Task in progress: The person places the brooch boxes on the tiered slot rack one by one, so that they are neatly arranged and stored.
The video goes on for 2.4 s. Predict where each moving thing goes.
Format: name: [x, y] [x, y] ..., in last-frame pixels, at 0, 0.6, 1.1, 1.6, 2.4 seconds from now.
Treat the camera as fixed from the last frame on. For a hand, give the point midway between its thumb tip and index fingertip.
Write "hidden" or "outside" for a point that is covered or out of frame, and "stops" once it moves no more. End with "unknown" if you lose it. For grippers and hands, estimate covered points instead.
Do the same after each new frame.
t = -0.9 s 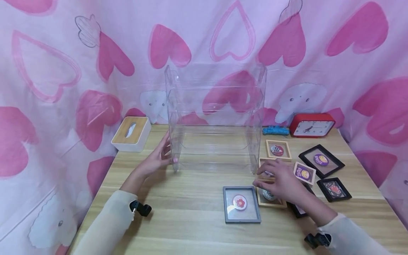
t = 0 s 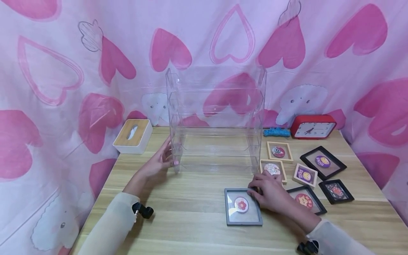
gray brooch box with red flower badge: [243, 207] [241, 195] [245, 180] [250, 154] [243, 107]
right hand: [249, 193] [251, 182] [259, 167] [266, 144] [262, 95]

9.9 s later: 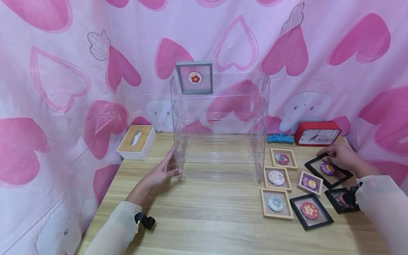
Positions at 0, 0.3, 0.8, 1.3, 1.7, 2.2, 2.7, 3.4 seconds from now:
black brooch box with purple badge: [328, 170] [328, 170] [332, 168] [334, 161] [326, 150] [313, 125] [307, 103] [285, 70]
right hand: [327, 158] [327, 158] [338, 155] [341, 148] [337, 137] [328, 110] [325, 85] [309, 52]

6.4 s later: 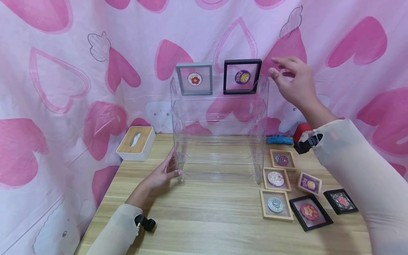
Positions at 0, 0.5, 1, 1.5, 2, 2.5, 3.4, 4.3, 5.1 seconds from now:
wooden brooch box with red and green badge: [282, 159] [282, 159] [282, 159] [282, 159] [284, 159] [285, 158] [292, 151] [293, 135] [276, 120]
right hand: [272, 63] [284, 89] [285, 126] [289, 149] [288, 153] [290, 152] [298, 142] [304, 124] [287, 110]

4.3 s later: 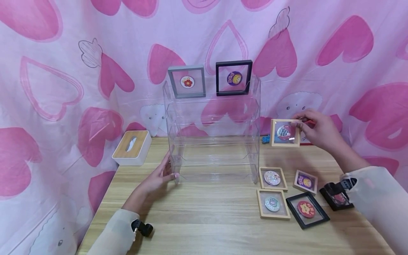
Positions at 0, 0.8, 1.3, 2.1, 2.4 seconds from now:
wooden brooch box with red and green badge: [285, 133] [267, 120] [248, 115] [216, 103] [210, 103]
right hand: [296, 122] [278, 109] [258, 104] [225, 94] [219, 94]

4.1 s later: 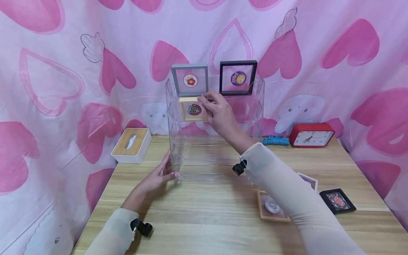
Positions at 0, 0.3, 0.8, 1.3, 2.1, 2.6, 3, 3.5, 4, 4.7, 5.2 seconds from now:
wooden brooch box with pale pink badge: [273, 183] [273, 183] [273, 183] [273, 183] [273, 183] [273, 183] [273, 183] [273, 183] [278, 181] [288, 172] [293, 148]
right hand: [201, 101] [200, 102] [198, 103] [204, 101] [245, 115] [271, 129] [277, 152] [279, 171] [278, 171] [289, 160] [295, 136]

